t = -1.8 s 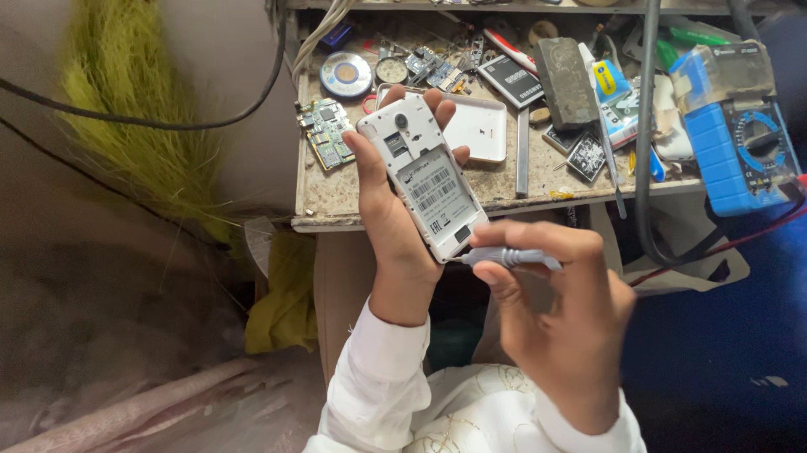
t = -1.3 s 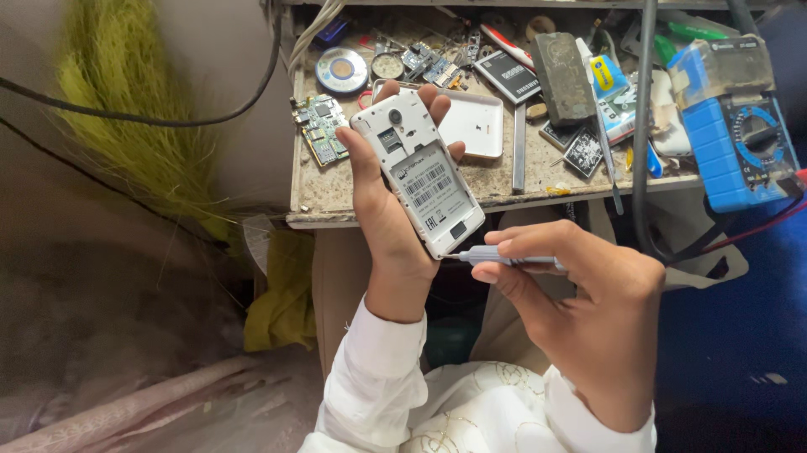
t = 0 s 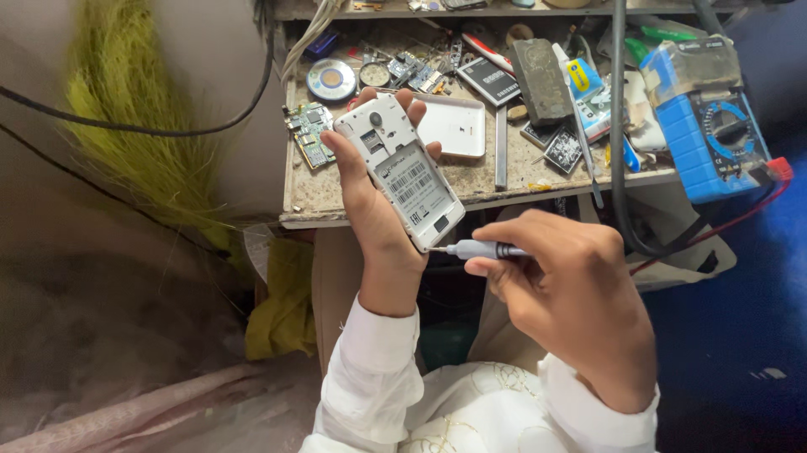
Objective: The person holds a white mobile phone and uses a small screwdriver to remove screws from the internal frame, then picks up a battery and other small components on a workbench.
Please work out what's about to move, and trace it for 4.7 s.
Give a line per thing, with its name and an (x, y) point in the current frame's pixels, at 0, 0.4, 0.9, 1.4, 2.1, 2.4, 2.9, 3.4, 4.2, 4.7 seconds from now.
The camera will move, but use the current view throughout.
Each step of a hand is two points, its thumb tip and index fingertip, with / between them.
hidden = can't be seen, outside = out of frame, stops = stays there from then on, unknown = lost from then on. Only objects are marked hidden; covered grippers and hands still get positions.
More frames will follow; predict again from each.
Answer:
white phone with exposed inner frame: (398, 172) (401, 169) (403, 170) (404, 173) (388, 156) (391, 152) (394, 145) (396, 149) stops
small grey precision screwdriver: (488, 249) (491, 254) (501, 251) (497, 250) (585, 101) (580, 85) (539, 108) stops
left hand: (319, 137)/(368, 91) (323, 140)/(367, 88) (326, 141)/(365, 96) (331, 140)/(373, 94) (298, 142)/(336, 85) (301, 134)/(342, 79) (307, 125)/(351, 74) (311, 126)/(354, 77) stops
right hand: (472, 262)/(482, 232) (468, 258)/(488, 249) (489, 268)/(495, 237) (481, 246)/(511, 253) (598, 123)/(607, 102) (573, 94)/(601, 70) (512, 114)/(544, 93) (546, 94)/(526, 97) (542, 86)/(523, 92) (535, 92)/(523, 92)

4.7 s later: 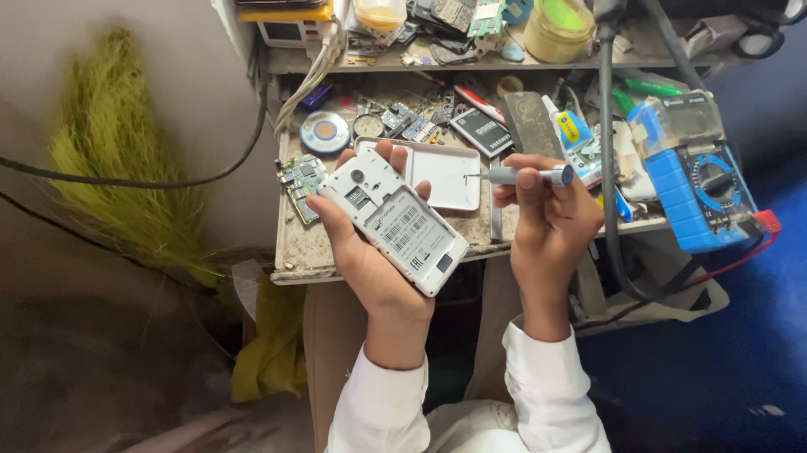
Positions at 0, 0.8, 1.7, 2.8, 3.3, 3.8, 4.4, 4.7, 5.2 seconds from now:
white phone with exposed inner frame: (393, 223) (392, 220) (391, 221) (417, 230) (402, 235) (403, 234) (404, 234) (427, 248) (449, 256)
small grey precision screwdriver: (522, 176) (517, 172) (528, 210) (530, 196) (561, 167) (505, 173) (507, 171) (534, 173) (515, 179)
left hand: (309, 202)/(350, 151) (311, 200)/(349, 152) (302, 202)/(346, 152) (350, 179)/(375, 151) (371, 184)/(357, 159) (369, 182)/(358, 158) (369, 182)/(363, 157) (437, 196)/(421, 154) (457, 202)/(445, 192)
right hand: (523, 166)/(512, 159) (521, 168)/(508, 157) (543, 202)/(555, 157) (538, 197)/(567, 152) (552, 178)/(620, 149) (490, 173)/(531, 153) (491, 170)/(533, 149) (534, 174)/(570, 135) (523, 176)/(553, 140)

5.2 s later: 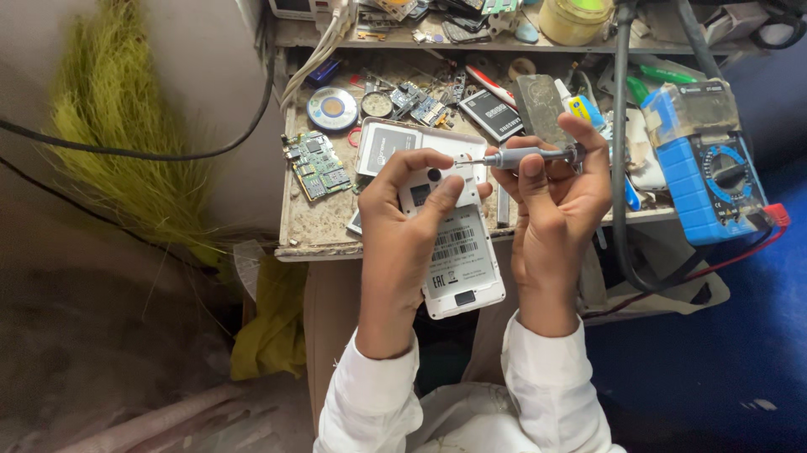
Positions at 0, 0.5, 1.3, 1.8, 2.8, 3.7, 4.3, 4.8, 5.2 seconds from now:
white phone with exposed inner frame: (451, 235) (452, 235) (452, 235) (451, 234) (451, 231) (447, 223) (480, 217) (468, 198) (405, 187)
small grey precision screwdriver: (522, 159) (520, 161) (542, 168) (534, 172) (527, 176) (545, 176) (565, 193) (578, 185) (560, 210)
left hand: (462, 180)/(450, 170) (459, 173)/(457, 172) (451, 178)/(449, 173) (443, 184)/(442, 175) (446, 180)/(442, 170) (432, 179)/(405, 128) (459, 196)/(419, 139) (406, 175)/(471, 134) (341, 167)/(391, 124)
right hand: (531, 155)/(563, 120) (522, 160)/(560, 121) (543, 174)/(601, 138) (532, 174)/(586, 139) (530, 178)/(568, 154) (554, 183)/(599, 147) (576, 204)/(610, 176) (588, 198)/(648, 161) (538, 218)/(625, 183)

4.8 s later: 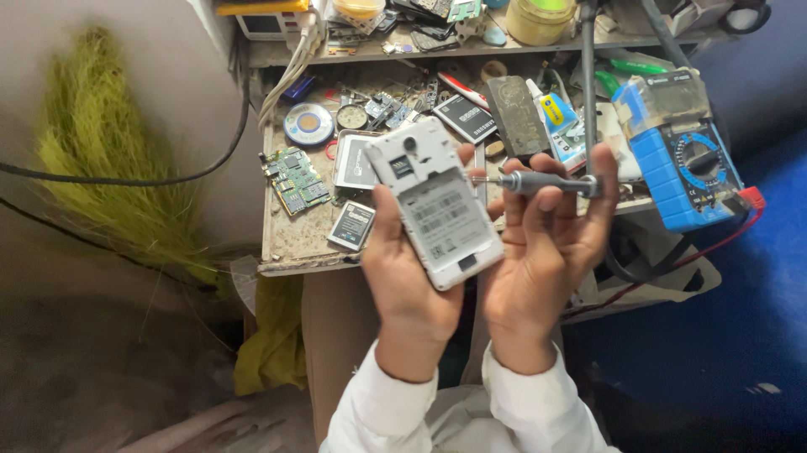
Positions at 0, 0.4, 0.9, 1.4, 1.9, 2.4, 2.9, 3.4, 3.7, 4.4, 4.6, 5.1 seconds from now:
white phone with exposed inner frame: (434, 203) (373, 197) (368, 194) (369, 195) (369, 196) (370, 199) (372, 201) (401, 249) (395, 235) (379, 198) (382, 199) (392, 212)
small grey precision screwdriver: (538, 182) (520, 208) (479, 218) (472, 222) (465, 226) (460, 227) (465, 224) hidden hidden (465, 217) (462, 209) (472, 213)
left hand: (370, 184)/(432, 141) (307, 182)/(355, 136) (309, 184)/(358, 142) (310, 184)/(360, 142) (313, 187)/(358, 145) (314, 189)/(358, 148) (319, 197)/(367, 163) (331, 214)/(368, 201) unknown
right hand: (547, 194)/(605, 153) (498, 217)/(581, 177) (464, 224)/(539, 192) (452, 230)/(523, 198) (459, 234)/(518, 203) (453, 240)/(512, 200) (459, 237)/(507, 195) (466, 245)/(507, 227) (464, 242)/(514, 222) (446, 227)/(495, 186) (456, 225)/(493, 179) (467, 233)/(502, 181)

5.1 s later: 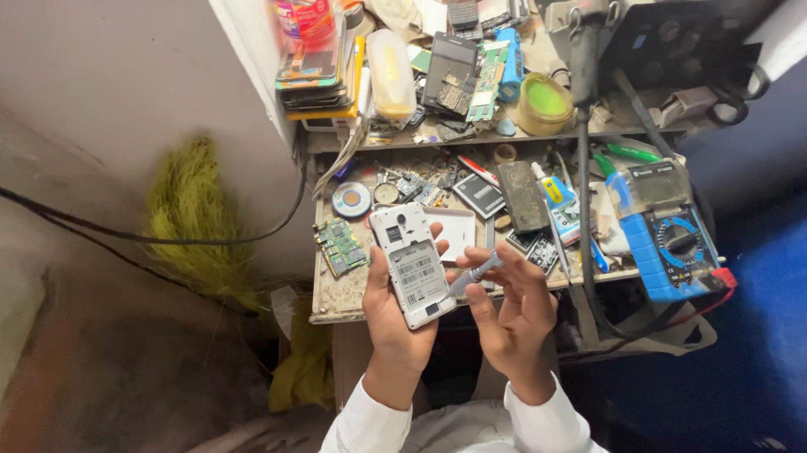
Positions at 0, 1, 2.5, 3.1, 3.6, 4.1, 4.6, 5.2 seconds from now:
white phone with exposed inner frame: (412, 266) (412, 269) (408, 268) (406, 263) (410, 266) (375, 259) (377, 255) (405, 260)
small grey precision screwdriver: (474, 273) (475, 281) (470, 281) (461, 283) (499, 274) (508, 193) (467, 243) (480, 275)
left hand: (371, 254)/(410, 225) (369, 252)/(407, 222) (368, 252)/(406, 222) (366, 251)/(409, 223) (367, 250)/(404, 220) (334, 248)/(366, 212) (332, 246)/(365, 212) (360, 248)/(404, 217)
right hand: (470, 289)/(498, 250) (457, 290)/(489, 262) (445, 298)/(490, 256) (440, 298)/(477, 254) (472, 279)/(525, 235) (500, 217)/(513, 156) (449, 259)/(480, 205) (457, 290)/(510, 241)

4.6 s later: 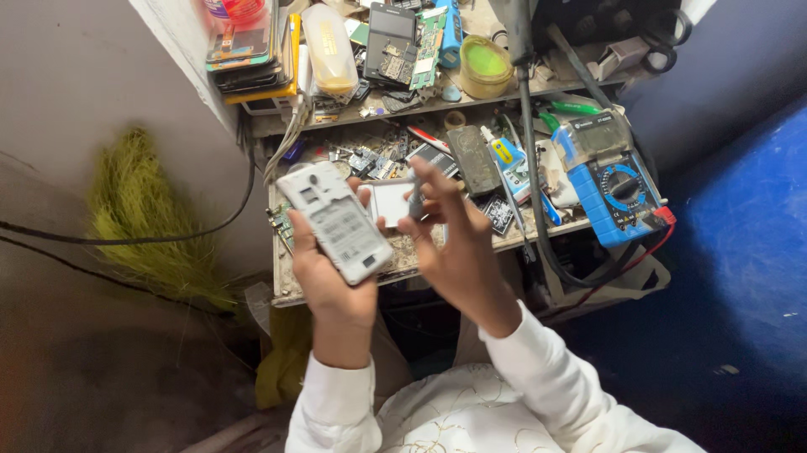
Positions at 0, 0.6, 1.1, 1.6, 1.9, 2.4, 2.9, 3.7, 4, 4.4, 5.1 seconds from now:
white phone with exposed inner frame: (335, 223) (365, 226) (363, 214) (365, 217) (362, 217) stops
small grey precision screwdriver: (417, 198) (435, 228) (459, 226) (472, 210) (424, 234) (419, 234) (414, 237) (418, 241) (428, 233) (419, 237) (419, 235)
left hand: (288, 217)/(319, 182) (317, 217)/(360, 184) (313, 204)/(355, 170) (313, 205)/(363, 173) (310, 207)/(359, 175) stops
right hand: (404, 218)/(423, 157) (415, 247)/(459, 191) (438, 233)/(499, 190) (448, 216)/(520, 182) (404, 244)/(460, 203) (399, 245)/(446, 207) (406, 246)/(432, 214) (400, 247)/(435, 219) (400, 244)/(449, 206) (394, 247)/(438, 212) (394, 249)/(438, 207)

